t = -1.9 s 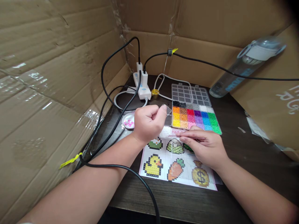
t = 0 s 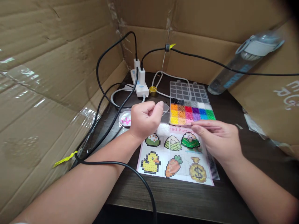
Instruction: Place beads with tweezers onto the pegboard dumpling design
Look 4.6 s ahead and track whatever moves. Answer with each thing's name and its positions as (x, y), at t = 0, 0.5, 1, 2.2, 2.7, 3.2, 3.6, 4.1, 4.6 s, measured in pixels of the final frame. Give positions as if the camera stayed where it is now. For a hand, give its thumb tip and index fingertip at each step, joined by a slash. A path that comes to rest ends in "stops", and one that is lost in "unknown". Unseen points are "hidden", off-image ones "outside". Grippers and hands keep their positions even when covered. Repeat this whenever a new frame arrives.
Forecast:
pink metal tweezers: (200, 127) (216, 134) (216, 133) (214, 132) stops
left hand: (162, 103)/(148, 120) (162, 104)/(150, 119) (163, 104)/(152, 120) stops
right hand: (191, 126)/(191, 123) (208, 134)/(207, 133) (206, 132)/(205, 132) stops

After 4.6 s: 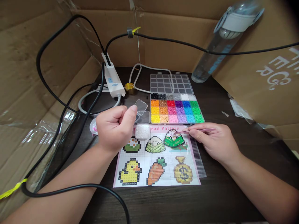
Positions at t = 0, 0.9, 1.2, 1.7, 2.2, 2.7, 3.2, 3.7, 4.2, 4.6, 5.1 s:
pink metal tweezers: (195, 130) (195, 131) (195, 131) (195, 131) (196, 132) (212, 134) (211, 139) stops
left hand: (135, 109)/(123, 129) (135, 108)/(122, 129) (135, 108)/(122, 128) (135, 108)/(123, 128) (136, 110)/(120, 130) (182, 137)/(182, 145) (183, 141)/(184, 152) (182, 142)/(185, 151) (183, 144)/(186, 152) stops
right hand: (187, 130)/(187, 130) (187, 131)/(185, 130) (187, 130)/(185, 131) (187, 132)/(186, 132) (188, 132)/(186, 131) (210, 134)/(206, 132) (207, 140)/(204, 137) (209, 141)/(208, 138) (210, 142)/(209, 138) (209, 141)/(211, 138) (211, 141)/(211, 138)

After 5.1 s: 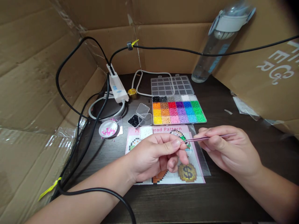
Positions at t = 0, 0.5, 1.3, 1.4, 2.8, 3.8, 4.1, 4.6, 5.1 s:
pink metal tweezers: (209, 138) (210, 138) (199, 130) (199, 130) (202, 124) (159, 136) (164, 134) stops
left hand: (182, 143)/(185, 150) (184, 144)/(186, 150) (154, 119)/(145, 136) (152, 119)/(143, 135) (127, 109)/(123, 130) (127, 111)/(125, 132) (127, 111)/(126, 132) stops
right hand: (209, 138)/(209, 136) (208, 138)/(208, 136) (194, 132)/(192, 129) (194, 132)/(192, 130) (197, 124)/(195, 122) (151, 137)/(150, 135) (157, 133)/(155, 131) (157, 134)/(155, 132) (156, 134)/(156, 133)

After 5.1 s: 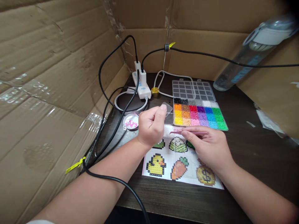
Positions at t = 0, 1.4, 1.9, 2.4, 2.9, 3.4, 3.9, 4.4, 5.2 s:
pink metal tweezers: (188, 133) (228, 137) (227, 140) (226, 139) (225, 140) (229, 138) (226, 138) stops
right hand: (181, 131)/(180, 131) (220, 136)/(216, 135) (220, 140)/(216, 139) (219, 138)/(215, 137) (218, 140)/(214, 139) (221, 136)/(217, 136) (218, 137)/(215, 136) stops

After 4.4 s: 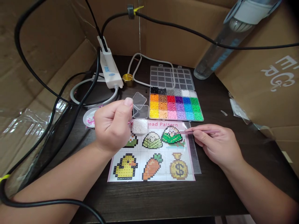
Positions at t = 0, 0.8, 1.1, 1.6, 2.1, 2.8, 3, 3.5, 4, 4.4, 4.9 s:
pink metal tweezers: (198, 132) (198, 132) (198, 132) (198, 132) (199, 131) (237, 103) (188, 121) (165, 136) (162, 133) stops
left hand: (132, 101)/(121, 125) (132, 101)/(123, 126) (132, 102)/(122, 126) (132, 102)/(122, 126) (132, 101)/(121, 126) (115, 98)/(113, 124) (116, 98)/(113, 123) (120, 97)/(118, 123) stops
right hand: (192, 131)/(189, 130) (191, 132)/(188, 131) (191, 132)/(189, 130) (190, 132)/(187, 130) (194, 130)/(192, 128) (217, 103)/(220, 95) (174, 122)/(173, 115) (156, 137)/(149, 138) (155, 134)/(150, 130) stops

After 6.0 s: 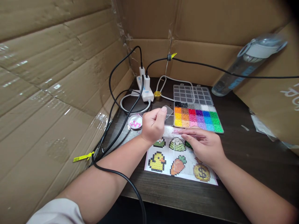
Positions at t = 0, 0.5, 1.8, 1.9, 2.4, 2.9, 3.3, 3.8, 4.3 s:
pink metal tweezers: (189, 134) (189, 134) (188, 134) (186, 134) (189, 133) (188, 133) (187, 133) (187, 133) (209, 126)
right hand: (182, 135)/(179, 132) (182, 134)/(178, 131) (181, 134)/(177, 131) (180, 135)/(176, 132) (182, 132)/(179, 130) (180, 133)/(178, 131) (180, 133)/(178, 131) (181, 133)/(178, 130) (202, 125)/(203, 123)

